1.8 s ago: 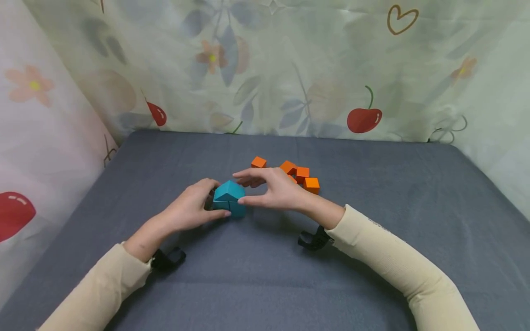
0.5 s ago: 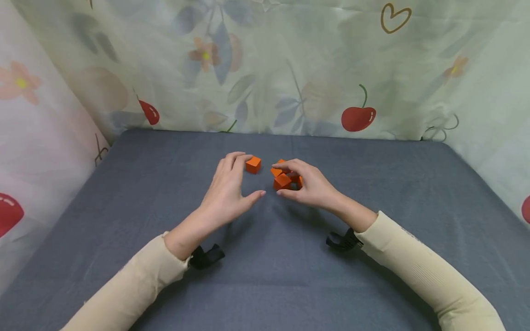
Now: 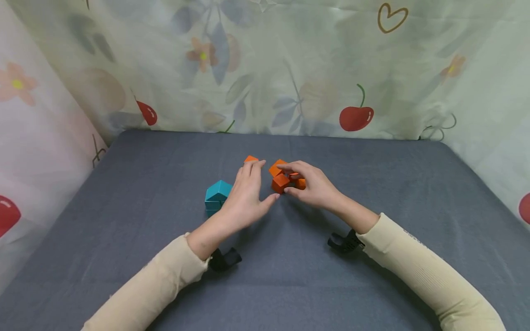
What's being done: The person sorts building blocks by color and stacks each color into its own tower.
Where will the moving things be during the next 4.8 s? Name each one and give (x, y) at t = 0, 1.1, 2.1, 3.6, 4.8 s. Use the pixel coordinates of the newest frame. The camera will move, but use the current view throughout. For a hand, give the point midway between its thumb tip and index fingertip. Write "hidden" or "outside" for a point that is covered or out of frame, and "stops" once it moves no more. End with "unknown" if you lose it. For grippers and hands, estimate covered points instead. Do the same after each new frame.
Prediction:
orange cube block: (281, 183) (280, 184) (287, 193) (297, 201) (297, 202)
left hand: (272, 178) (276, 184) (284, 191) (294, 201) (294, 201)
right hand: (282, 178) (283, 180) (290, 190) (300, 197) (304, 181)

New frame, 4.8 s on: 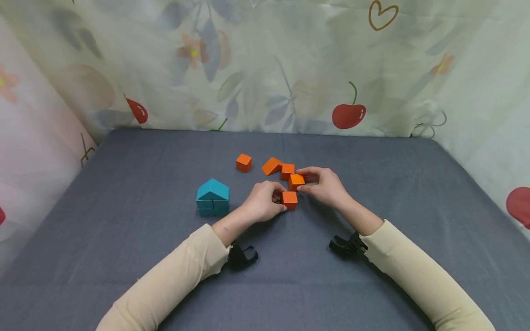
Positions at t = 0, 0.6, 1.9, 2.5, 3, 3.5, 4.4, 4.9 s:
orange cube block: (296, 182) (299, 184) (303, 199) stops
orange cube block: (287, 171) (287, 171) (287, 171) (287, 171) (287, 171) (287, 172) (292, 173) (298, 176)
right hand: (296, 179) (300, 181) (303, 197) (299, 183) (292, 171) (290, 170) (295, 172) (302, 175)

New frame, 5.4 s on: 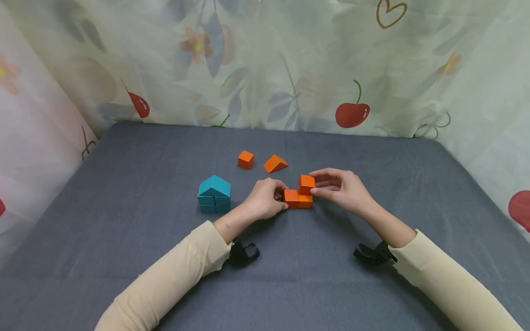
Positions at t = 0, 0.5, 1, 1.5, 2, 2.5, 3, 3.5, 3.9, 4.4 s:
left hand: (287, 197) (287, 197) (287, 196) (288, 197) (288, 197) (286, 196) (275, 176) (259, 156) (250, 155) unknown
right hand: (309, 182) (309, 188) (309, 189) (307, 193) stops

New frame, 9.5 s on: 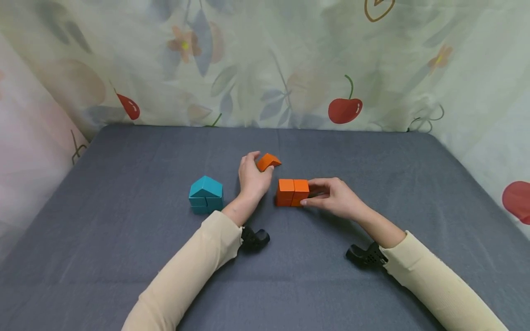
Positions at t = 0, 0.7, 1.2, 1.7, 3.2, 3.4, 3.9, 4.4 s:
orange triangular block: (268, 162) (269, 161) (270, 161) (272, 157) (292, 177) (292, 179) (292, 182) hidden
left hand: (267, 159) (267, 160) (267, 162) (271, 158) (289, 176) (289, 177) (290, 180) unknown

